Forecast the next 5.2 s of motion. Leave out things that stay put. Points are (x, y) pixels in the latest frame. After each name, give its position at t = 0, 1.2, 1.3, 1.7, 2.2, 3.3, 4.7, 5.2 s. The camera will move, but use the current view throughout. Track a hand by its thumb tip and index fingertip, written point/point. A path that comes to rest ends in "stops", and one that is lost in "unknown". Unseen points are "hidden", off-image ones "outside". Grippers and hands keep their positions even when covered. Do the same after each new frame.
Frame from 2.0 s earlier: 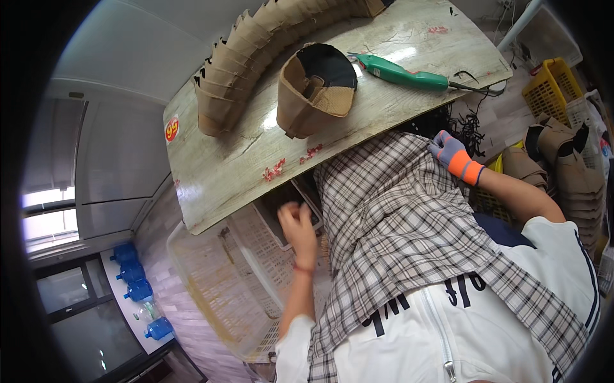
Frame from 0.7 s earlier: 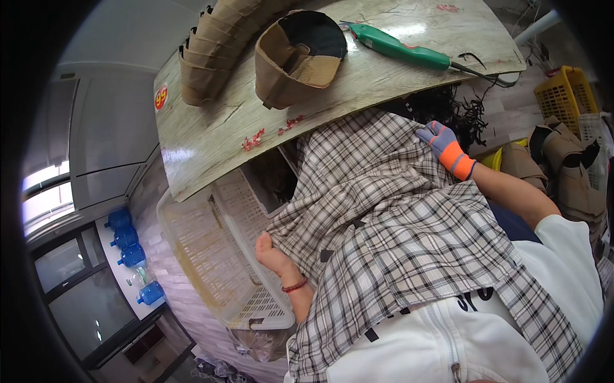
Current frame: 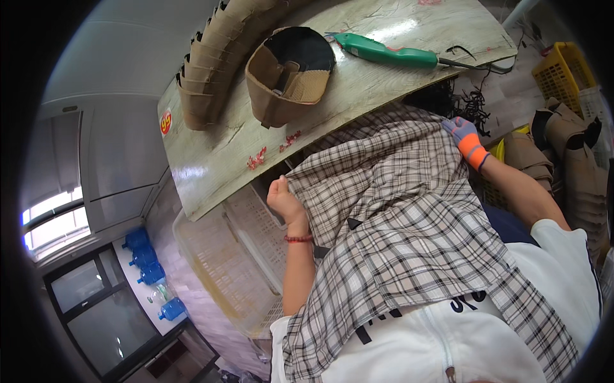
green electric scissors: (380, 52) (380, 52) (380, 52) (380, 52) (380, 52) (381, 50) (382, 112) (383, 114)
tan boot upper: (288, 77) (288, 77) (288, 77) (288, 77) (288, 77) (292, 77) (259, 130) (278, 125)
left hand: (284, 175)/(290, 183) (314, 230)/(317, 231) (310, 224)/(312, 226) (288, 212)/(293, 211) (269, 174)/(274, 175) (271, 105)/(278, 97) (237, 154)/(241, 139) (249, 145)/(254, 131)
right hand: (440, 122)/(448, 129) (432, 173)/(436, 162) (436, 170)/(440, 160) (447, 175)/(452, 166) (457, 160)/(466, 158) (395, 63)/(402, 42) (398, 130)/(390, 92) (397, 134)/(389, 93)

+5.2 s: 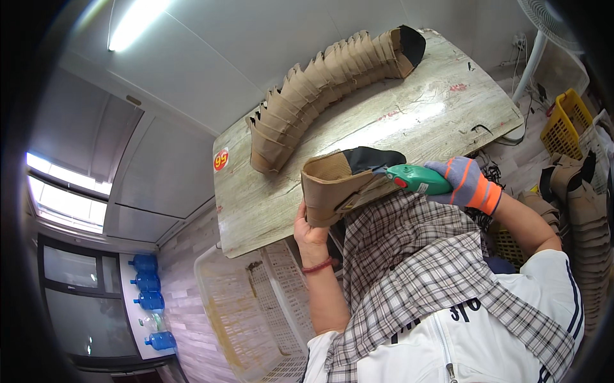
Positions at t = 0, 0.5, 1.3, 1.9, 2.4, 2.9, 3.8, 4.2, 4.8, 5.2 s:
green electric scissors: (424, 179) (415, 190) (400, 181) (392, 155) (418, 155) (408, 163) (390, 182) (391, 162) (418, 155) (410, 178)
tan boot upper: (338, 184) (340, 179) (326, 170) (333, 166) (237, 189) (237, 182) stops
tan boot upper: (267, 155) (267, 155) (267, 155) (267, 155) (267, 155) (267, 151) (309, 168) (318, 160) (325, 181) (313, 186)
left hand: (304, 200)/(310, 188) (312, 199)/(318, 183) (347, 197)/(341, 189) (349, 211)/(347, 204) (235, 208)/(231, 202) (279, 159)/(269, 157) (321, 193)/(309, 182) (353, 193)/(348, 189) (285, 189)/(298, 176) (273, 197)/(280, 185)
right hand: (431, 199)/(427, 165) (419, 211)/(416, 178) (402, 205)/(401, 175) (395, 176)/(400, 162) (420, 173)/(429, 157) (411, 180)/(421, 165) (395, 209)/(395, 174) (396, 187)/(398, 169) (422, 176)/(424, 152) (417, 195)/(414, 169)

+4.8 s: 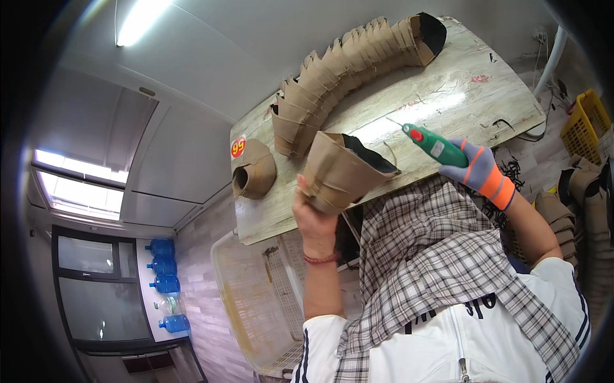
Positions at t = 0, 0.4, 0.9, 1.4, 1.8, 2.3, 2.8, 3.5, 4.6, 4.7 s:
green electric scissors: (437, 147) (429, 171) (424, 176) (430, 181) (432, 181) (428, 170) (396, 174) (412, 150) (429, 169) (428, 169)
tan boot upper: (341, 172) (328, 177) (337, 176) (311, 178) (249, 168) (243, 156) stops
tan boot upper: (289, 137) (289, 137) (289, 137) (289, 137) (289, 137) (279, 132) (290, 175) (339, 145) (329, 173) (329, 173)
left hand: (299, 180)/(313, 166) (287, 187)/(295, 175) (296, 184)/(303, 173) (307, 204)/(304, 199) (241, 184)/(234, 176) (297, 139)/(288, 138) (313, 197)/(299, 186) (370, 186)/(366, 178) (288, 179)/(297, 167) (289, 179)/(298, 167)
right hand: (441, 169)/(443, 144) (436, 189)/(433, 161) (430, 196)/(425, 165) (434, 205)/(424, 173) (439, 205)/(432, 174) (431, 193)/(432, 165) (404, 200)/(402, 165) (416, 177)/(418, 159) (435, 188)/(432, 159) (435, 189)/(432, 159)

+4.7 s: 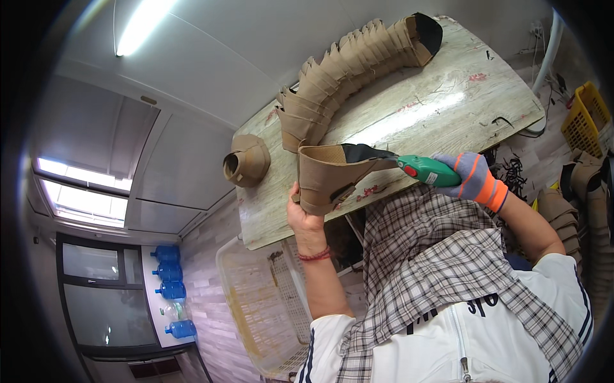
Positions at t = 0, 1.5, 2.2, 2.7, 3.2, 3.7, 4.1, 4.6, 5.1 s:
green electric scissors: (431, 170) (427, 166) (394, 185) (408, 160) (418, 130) (433, 165) (430, 172) (422, 177) (402, 188)
tan boot upper: (332, 176) (238, 160) stops
tan boot upper: (297, 129) (297, 125) (291, 180) (327, 153) (354, 151) (325, 175) (331, 176) (333, 174) (324, 182)
left hand: (293, 182)/(301, 171) (308, 135)/(301, 134) (305, 210)/(286, 198) (357, 186)/(353, 183) (364, 199)/(364, 192) (285, 187)/(292, 174) (293, 190)/(300, 176) (292, 186)/(300, 173) (298, 198)/(302, 182)
right hand: (438, 190)/(435, 160) (430, 189)/(431, 159) (402, 213)/(397, 177) (411, 189)/(412, 162) (422, 153)/(423, 144) (441, 184)/(437, 154) (438, 190)/(434, 158) (430, 196)/(425, 161) (409, 212)/(399, 176)

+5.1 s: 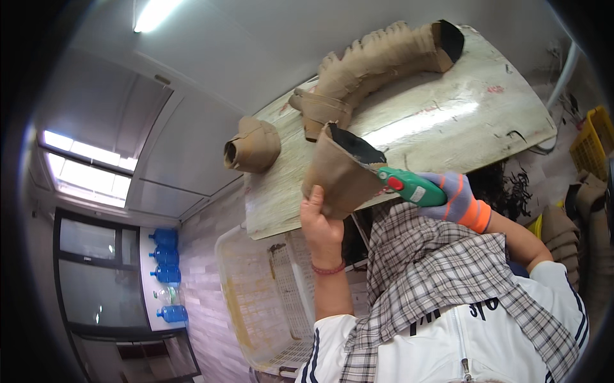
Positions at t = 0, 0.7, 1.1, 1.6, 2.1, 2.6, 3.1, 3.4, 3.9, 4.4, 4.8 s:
green electric scissors: (416, 188) (446, 170) (437, 168) (411, 168) (422, 157) (431, 129) (445, 166) (445, 172) (443, 174) (422, 177) (449, 166)
tan boot upper: (341, 174) (249, 140) (245, 144) stops
tan boot upper: (322, 113) (322, 113) (317, 110) (321, 154) (350, 142) (370, 145) (343, 172) (346, 170) (357, 168) (351, 166) (195, 189)
left hand: (315, 187)/(320, 172) (236, 150)/(219, 141) (331, 121)/(324, 122) (337, 189)/(327, 179) (370, 185)/(367, 180) (378, 195)/(372, 184) (298, 179)/(309, 167) (300, 179)/(310, 167) (310, 175)/(320, 163) (316, 179)/(325, 165) (225, 208)/(209, 205)
right hand: (421, 212)/(415, 176) (447, 195)/(450, 167) (438, 192)/(443, 166) (416, 193)/(418, 164) (424, 182)/(427, 158) (431, 148)/(434, 144) (451, 188)/(449, 157) (451, 192)/(449, 161) (448, 196)/(446, 162) (427, 202)/(422, 167) (450, 191)/(451, 162)

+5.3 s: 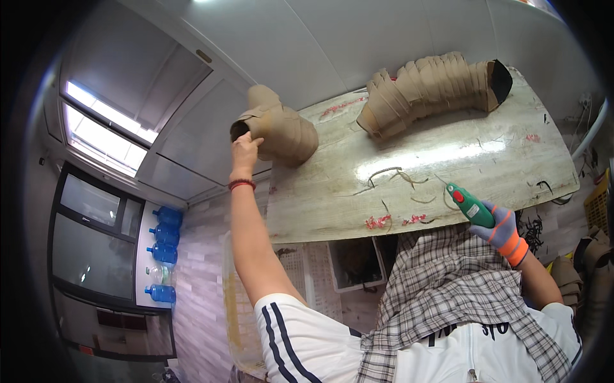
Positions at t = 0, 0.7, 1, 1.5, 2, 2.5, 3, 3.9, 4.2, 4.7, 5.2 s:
green electric scissors: (472, 207) (469, 200) (473, 193) (474, 180) (475, 197) (474, 205) (470, 209) (470, 210) (475, 198) (471, 186) (451, 201)
tan boot upper: (268, 126) (293, 136) (293, 136) (293, 136) (293, 136) (293, 136) (293, 136) hidden hidden hidden hidden
tan boot upper: (380, 111) (388, 162) (397, 155) (399, 162) (382, 182) (376, 184) (388, 188) (275, 132) stops
tan boot upper: hidden (380, 114) (380, 114) (380, 114) (380, 114) (380, 114) (380, 114) (380, 114) (380, 114) (370, 131) (385, 164)
left hand: (262, 139)/(256, 133) (399, 188)/(392, 171) (416, 190)/(414, 182) (420, 213)/(424, 204) (351, 182)/(364, 172) (345, 186)/(355, 176) (356, 186)/(365, 175) (253, 134)/(243, 119) (356, 139)/(348, 140) (378, 141)/(370, 134) (388, 194)/(378, 178)
right hand: (472, 232)/(475, 203) (467, 227)/(471, 197) (470, 219)/(473, 193) (474, 201)/(473, 192) (475, 219)/(480, 191) (476, 224)/(481, 197) (472, 226)/(477, 198) (473, 231)/(471, 199) (474, 222)/(478, 192) (467, 205)/(476, 187) (451, 226)/(455, 196)

